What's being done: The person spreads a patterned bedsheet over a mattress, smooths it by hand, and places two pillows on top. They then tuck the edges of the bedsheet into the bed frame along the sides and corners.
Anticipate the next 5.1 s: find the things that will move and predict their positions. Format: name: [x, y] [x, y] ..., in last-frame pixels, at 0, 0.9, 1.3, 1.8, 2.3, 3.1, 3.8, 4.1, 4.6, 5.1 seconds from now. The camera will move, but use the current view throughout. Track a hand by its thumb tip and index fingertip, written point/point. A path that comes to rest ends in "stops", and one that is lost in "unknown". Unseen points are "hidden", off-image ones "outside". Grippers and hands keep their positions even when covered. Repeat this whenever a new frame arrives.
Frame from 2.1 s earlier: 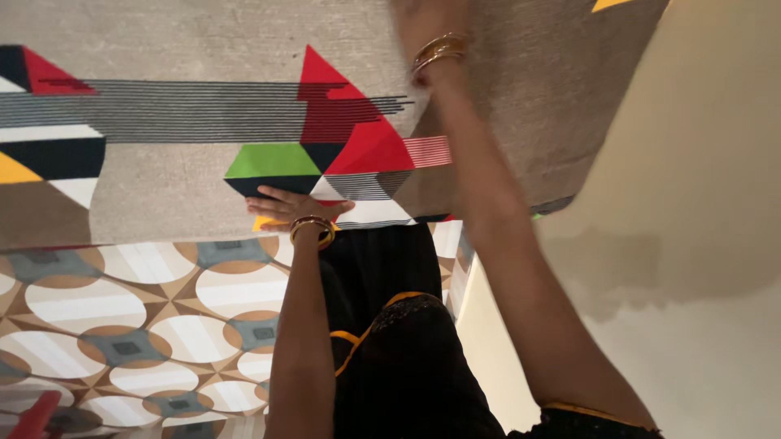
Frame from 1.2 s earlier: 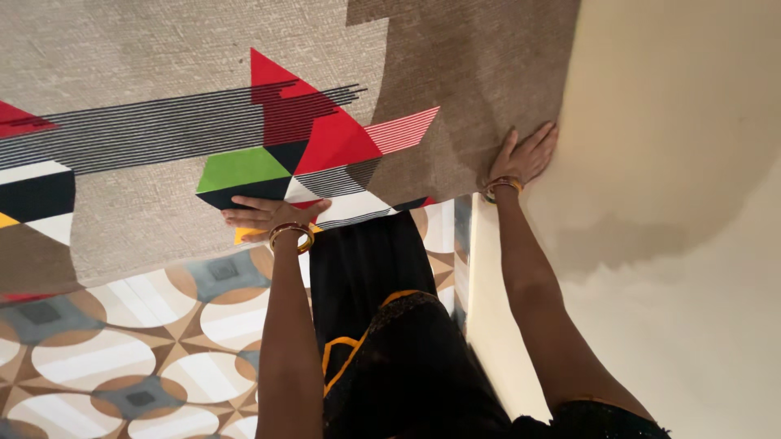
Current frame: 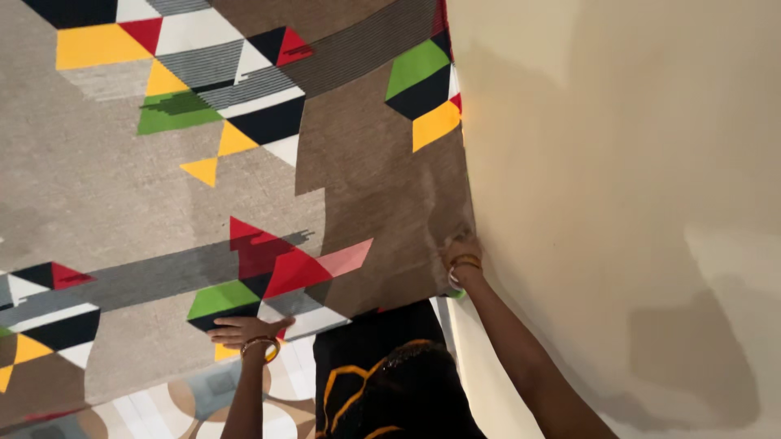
geometric patterned bedsheet: [232, 177] [243, 186] [242, 178] [235, 175] [239, 177] [229, 174] [237, 167] [232, 165] [221, 164] [222, 166]
left hand: [291, 310]/[215, 307] [417, 183]/[414, 162] [420, 197]/[417, 173] [411, 204]/[413, 184] [424, 202]/[423, 180] [408, 237]/[416, 191] [404, 239]/[423, 188] [401, 238]/[421, 188] [398, 244]/[416, 193] [411, 246]/[422, 196]
right hand: [439, 246]/[453, 241] [384, 124]/[409, 89] [390, 136]/[403, 129] [375, 145]/[402, 129] [372, 121]/[404, 93] [370, 124]/[400, 96] [386, 90]/[418, 62] [384, 90]/[415, 55] [375, 60]/[417, 16] [368, 46]/outside

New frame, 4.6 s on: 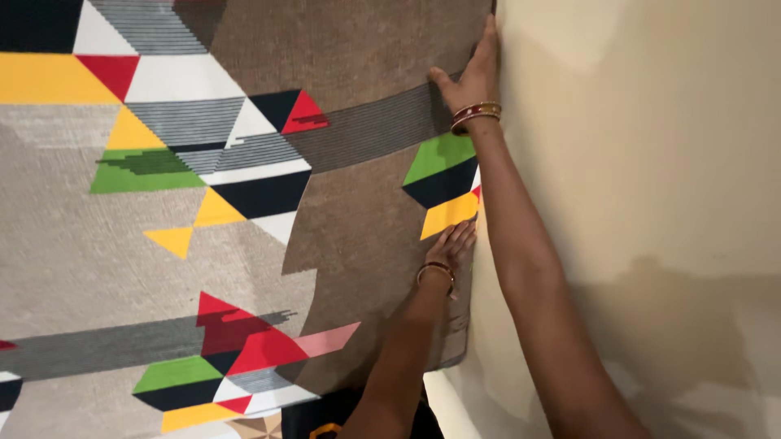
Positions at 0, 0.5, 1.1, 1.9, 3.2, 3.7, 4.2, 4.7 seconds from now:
geometric patterned bedsheet: [238, 210] [241, 211] [243, 239] [251, 246] [309, 311] [331, 311] [323, 316] [288, 294]
left hand: [449, 295]/[474, 234] [464, 298]/[481, 237] [461, 295]/[474, 229] [462, 310]/[482, 287] [399, 342]/[403, 346] [368, 335]/[362, 350] [384, 354]/[377, 358] [323, 336]/[264, 332]
right hand: [432, 75]/[492, 15] [423, 57]/outside [425, 110]/[470, 61] [447, 184]/[471, 150] [552, 307]/[542, 300] [543, 318]/[543, 322] [534, 308]/[534, 314] [370, 348]/[376, 313]

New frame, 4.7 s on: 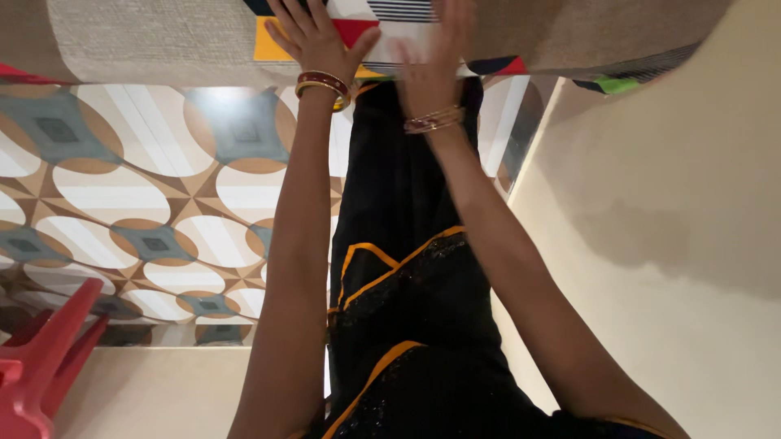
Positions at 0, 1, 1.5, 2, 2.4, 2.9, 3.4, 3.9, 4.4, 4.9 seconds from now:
left hand: [363, 32]/outside [390, 80]/[323, 32] [380, 84]/[311, 36] [375, 95]/[310, 35] [374, 103]/[320, 36] [329, 20]/outside outside unknown
right hand: [413, 63]/[431, 23] outside outside [506, 28]/[551, 11] [513, 43]/[565, 27] outside outside unknown

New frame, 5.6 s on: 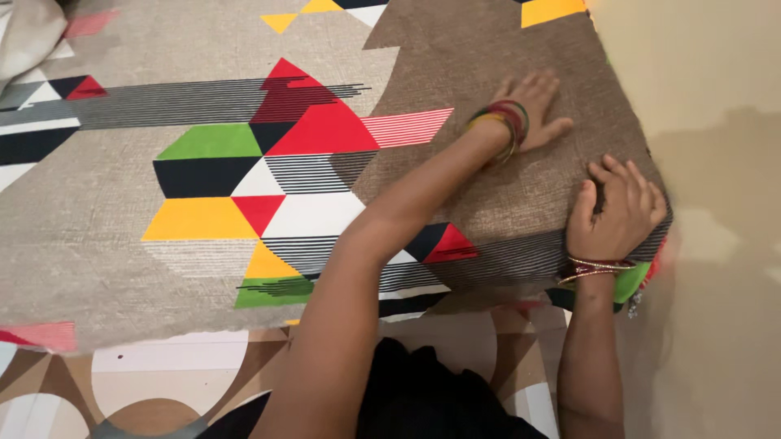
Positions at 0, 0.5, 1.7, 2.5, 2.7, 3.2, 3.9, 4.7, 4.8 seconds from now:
geometric patterned bedsheet: [323, 165] [323, 165] [316, 122] [324, 134] [318, 134] [331, 131] [319, 132] [302, 126] [294, 121]
left hand: [565, 124]/[552, 79] [544, 222]/[574, 175] [394, 256]/[412, 209] [405, 250]/[422, 186] [412, 246]/[426, 183] [425, 254]/[437, 190] [419, 245]/[435, 192] [415, 233]/[420, 173] [408, 236]/[415, 181]
right hand: [590, 187]/[592, 175] [597, 188]/[587, 180] [551, 213]/[598, 178] [536, 154]/[600, 156] [535, 162]/[580, 124] [628, 74]/[657, 58] [546, 172]/[590, 119] [496, 173]/[523, 150] [529, 166]/[567, 140]

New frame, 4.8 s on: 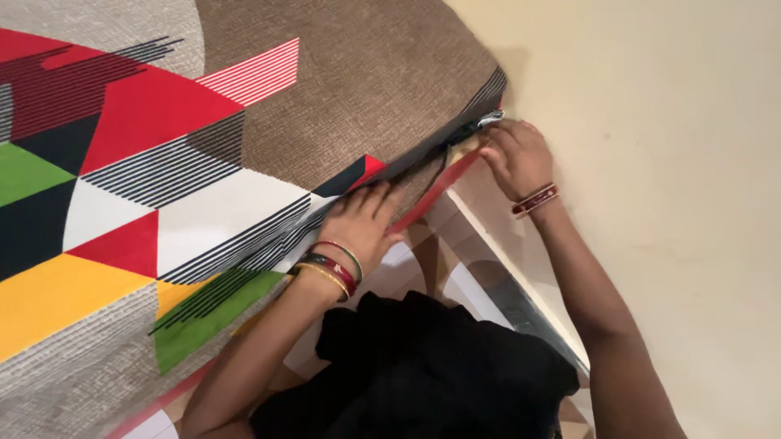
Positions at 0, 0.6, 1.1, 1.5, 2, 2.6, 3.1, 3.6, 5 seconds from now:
geometric patterned bedsheet: [214, 152] [218, 152] [221, 176] [215, 181] [191, 177] [114, 194] [114, 194] [74, 213] [148, 207]
left hand: [404, 237]/[395, 185] [458, 203]/[452, 156] [462, 201]/[433, 173] [408, 267]/[384, 212] [412, 225]/[385, 192] [97, 150]/[23, 88] [167, 232]/[134, 163] [218, 365]/[204, 319] [184, 338]/[177, 309]
right hand: [476, 151]/[488, 130] [449, 144]/[476, 141] [456, 174]/[453, 167] [472, 162]/[488, 133] [439, 165]/[487, 115] [331, 71]/[341, 25] [207, 212]/[157, 171] [307, 283]/[283, 242] [281, 334]/[227, 274]

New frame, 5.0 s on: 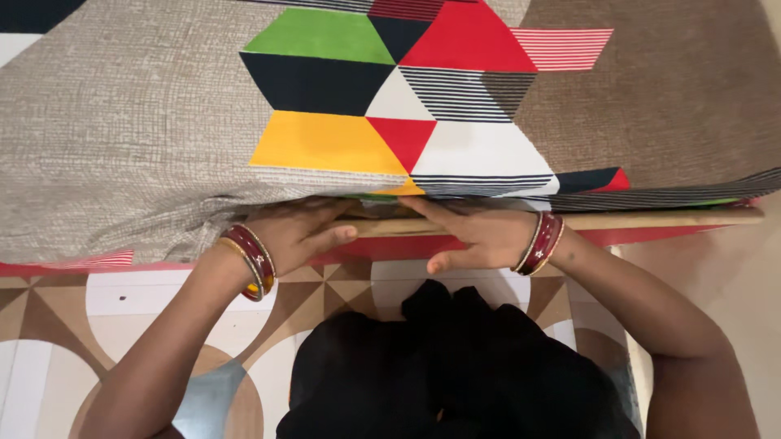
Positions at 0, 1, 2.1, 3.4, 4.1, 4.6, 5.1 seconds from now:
geometric patterned bedsheet: [372, 110] [371, 78] stops
left hand: [352, 230]/[352, 205] [186, 10]/outside [453, 63]/[457, 20] [370, 191]/[380, 151] [284, 175]/[305, 146] [145, 119]/[137, 90] outside
right hand: [426, 271]/[402, 196] [700, 6]/outside [520, 118]/[513, 48] [428, 50]/[412, 12] [412, 176]/[367, 105] [207, 40]/outside [168, 86]/[97, 25]

